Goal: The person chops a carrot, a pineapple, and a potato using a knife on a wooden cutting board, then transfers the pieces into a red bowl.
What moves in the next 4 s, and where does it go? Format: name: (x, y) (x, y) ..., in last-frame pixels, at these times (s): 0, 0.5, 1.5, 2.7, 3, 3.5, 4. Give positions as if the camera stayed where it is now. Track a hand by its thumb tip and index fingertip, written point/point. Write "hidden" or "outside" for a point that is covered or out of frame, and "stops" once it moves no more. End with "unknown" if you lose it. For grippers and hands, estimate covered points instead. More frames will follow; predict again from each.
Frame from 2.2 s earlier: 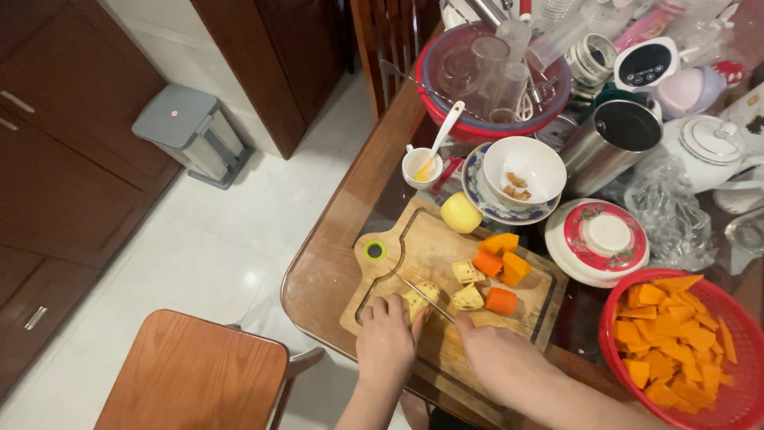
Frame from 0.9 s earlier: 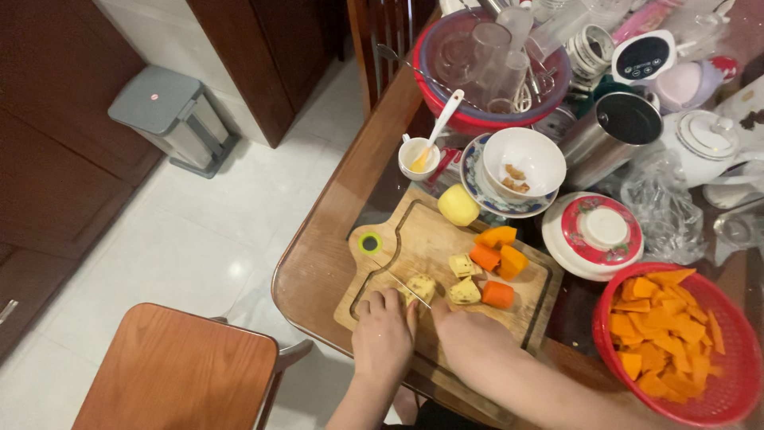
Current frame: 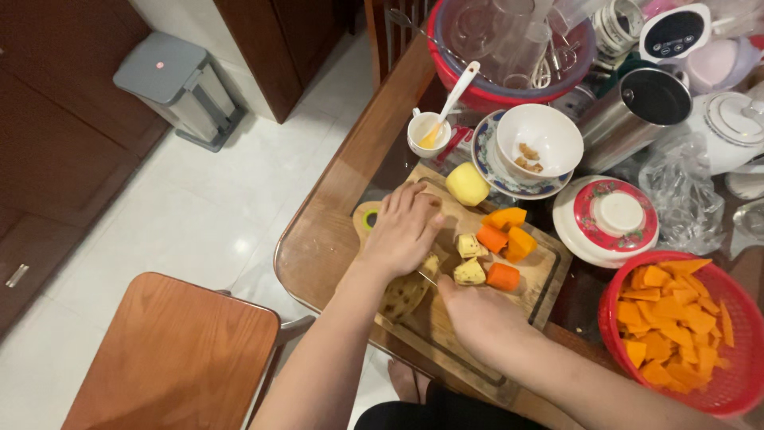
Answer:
kitchen knife: (426, 277) (426, 277) (389, 249) (388, 252) (384, 240) (384, 237) (394, 250)
large peeled pineapple piece: (408, 287) (408, 287) (397, 263) (394, 270) (391, 260) (394, 257) (402, 265)
left hand: (438, 221)/(432, 207) (439, 216)/(431, 197) (370, 244)/(367, 256) (406, 293)/(368, 268) (394, 286)/(368, 259) (399, 282)/(371, 255) (414, 295)/(378, 264)
right hand: (461, 307)/(453, 290) (461, 305)/(447, 279) (424, 286)/(424, 268) (422, 287)/(422, 269) (413, 268)/(415, 258) (414, 269)/(418, 255) (427, 281)/(429, 267)

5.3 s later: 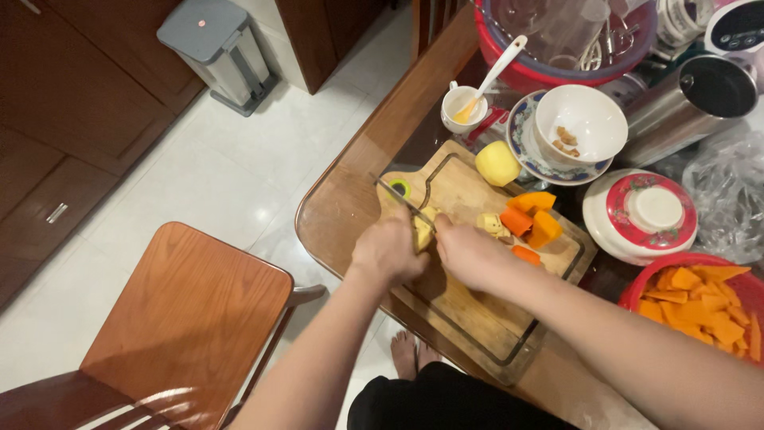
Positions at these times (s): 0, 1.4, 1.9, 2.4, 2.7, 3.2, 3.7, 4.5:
kitchen knife: (415, 211) (411, 206) (410, 210) (413, 210) (414, 210) (422, 215) (474, 210) (540, 228)
left hand: (425, 258)/(399, 225) (420, 257)/(398, 224) (423, 256)/(400, 225) (430, 258)/(403, 229) (418, 258)/(398, 226) (421, 258)/(402, 217) (416, 256)/(400, 217) (436, 249)/(409, 209)
right hand: (440, 241)/(445, 232) (438, 241)/(444, 231) (437, 241)/(447, 233) (440, 240)/(448, 232) (434, 239)/(443, 231) (443, 254)/(452, 245) (470, 230)/(461, 228) (541, 263)/(522, 248)

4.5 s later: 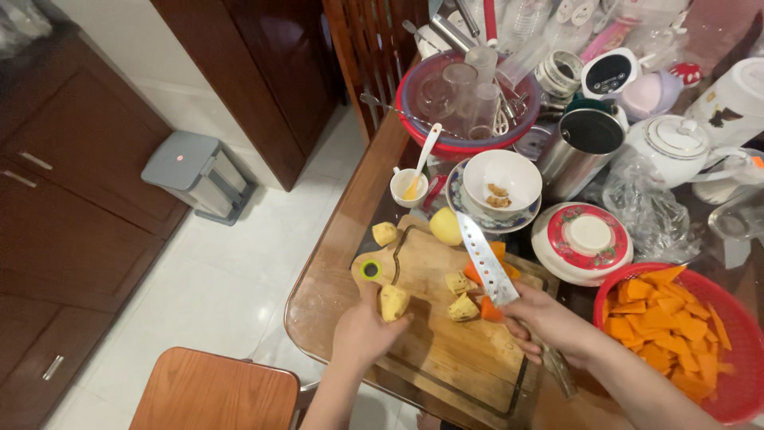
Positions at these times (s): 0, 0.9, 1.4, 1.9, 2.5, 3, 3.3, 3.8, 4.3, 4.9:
kitchen knife: (493, 275) (535, 300) (509, 290) (453, 286) (432, 293) (419, 298) (416, 295) (401, 286) (408, 294) (407, 294)
large peeled pineapple piece: (393, 302) (421, 335) (421, 335) (424, 325) (392, 294) (394, 291) (395, 291) (392, 291) (395, 300) (395, 300)
small pineapple chunk: (384, 234) (376, 201) (429, 274) (419, 262) stops
left hand: (409, 318)/(378, 287) (385, 212)/(370, 182) (435, 294)/(432, 255) (430, 335)/(406, 302) (404, 302)/(374, 280) (397, 297)/(377, 279) (397, 296)/(376, 279) (396, 295)/(376, 280) (409, 229)/(401, 230) (412, 235)/(405, 224)
right hand: (502, 307)/(484, 297) (544, 342)/(539, 315) (518, 330)/(510, 308) (471, 327)/(474, 293) (458, 324)/(457, 305) (455, 333)/(458, 323) (456, 331)/(456, 320) (438, 315)/(434, 304) stops

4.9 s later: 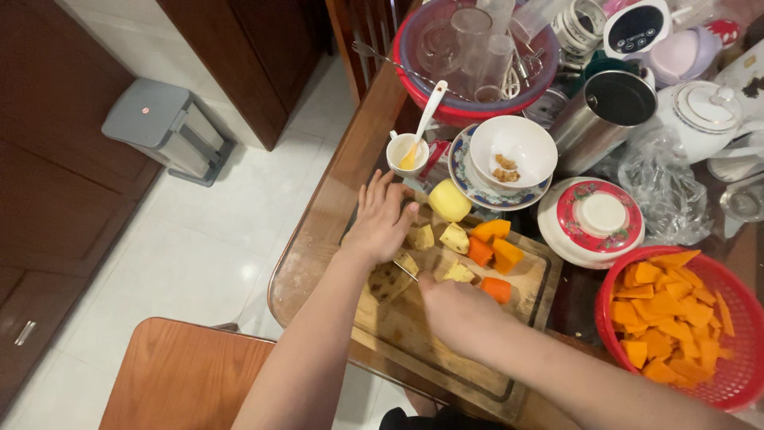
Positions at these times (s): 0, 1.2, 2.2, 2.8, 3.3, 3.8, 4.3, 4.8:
kitchen knife: (406, 271) (397, 262) (378, 250) (384, 252) (390, 259) (394, 262) (384, 254) (393, 258)
large peeled pineapple piece: (392, 277) (387, 268) (382, 260) (385, 261) (382, 258) (379, 264) (379, 257) (387, 261)
left hand: (413, 207)/(406, 194) (394, 280)/(368, 261) (374, 255)/(358, 257) (371, 254)/(359, 257) (371, 255)/(358, 257) (396, 279)/(355, 259) (389, 271)/(362, 263) (403, 276)/(368, 263)
right hand: (439, 300)/(434, 287) (430, 295)/(434, 289) (406, 280)/(412, 270) (413, 286)/(419, 276) (424, 289)/(426, 276) (428, 292)/(433, 285) (415, 283)/(420, 273) (426, 290)/(430, 276)

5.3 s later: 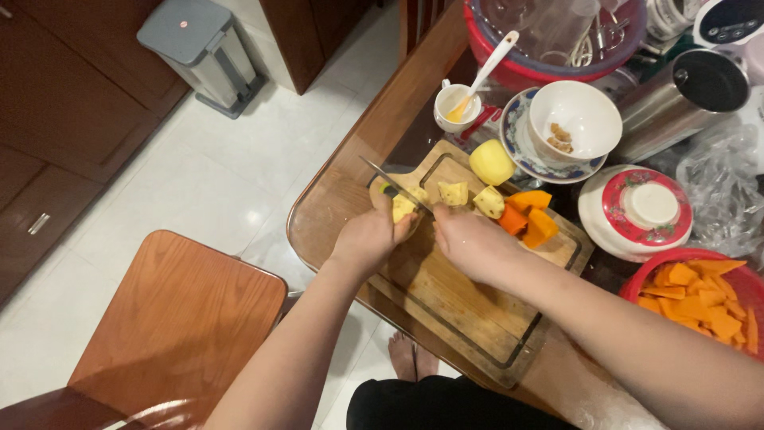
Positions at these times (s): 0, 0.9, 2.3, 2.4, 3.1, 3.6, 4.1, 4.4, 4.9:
kitchen knife: (406, 193) (422, 212) (416, 200) (410, 193) (412, 194) (424, 207) (412, 197) stops
large peeled pineapple piece: (406, 205) (418, 218) (414, 212) (410, 206) (413, 206) (423, 218) (413, 210) stops
left hand: (414, 218)/(383, 207) (425, 237)/(394, 210) (423, 225)/(390, 209) (419, 220)/(386, 207) (421, 218)/(388, 205) (435, 236)/(399, 222) (423, 225)/(390, 213) (428, 229)/(393, 215) (430, 231)/(394, 222)
right hand: (437, 231)/(442, 218) (453, 247)/(461, 243) (445, 237)/(456, 231) (440, 231)/(447, 220) (439, 227)/(442, 207) (455, 244)/(465, 238) (446, 235)/(452, 222) (446, 240)/(458, 234) (445, 239)/(455, 231)

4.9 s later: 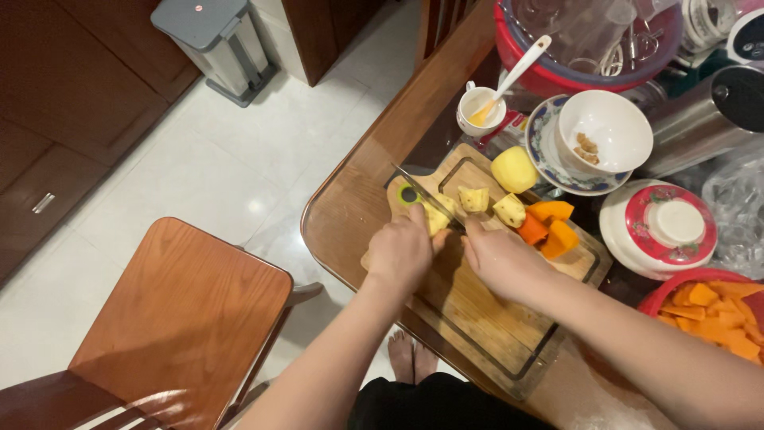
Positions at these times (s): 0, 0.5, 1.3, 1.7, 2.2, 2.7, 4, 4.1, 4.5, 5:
kitchen knife: (436, 203) (419, 194) (445, 211) (447, 203) (437, 200) (430, 195) stops
large peeled pineapple piece: (436, 216) (421, 206) (438, 220) (436, 211) (430, 209) (425, 208) (431, 208) (433, 208) (432, 205) (428, 205)
left hand: (448, 234)/(412, 222) (430, 218)/(400, 208) (449, 232)/(415, 212) (449, 213)/(414, 207) (444, 218)/(408, 208) (437, 205)/(410, 208) (446, 217)/(409, 208) (448, 219)/(409, 207) (435, 205)/(414, 203) (434, 211)/(414, 207)
right hand: (465, 243)/(475, 235) (450, 232)/(456, 221) (462, 255)/(473, 251) (464, 242)/(474, 243) (459, 241)/(468, 237) (452, 234)/(463, 227) (461, 236)/(469, 225) (460, 236)/(468, 229) (455, 234)/(463, 230) (451, 236)/(461, 222)

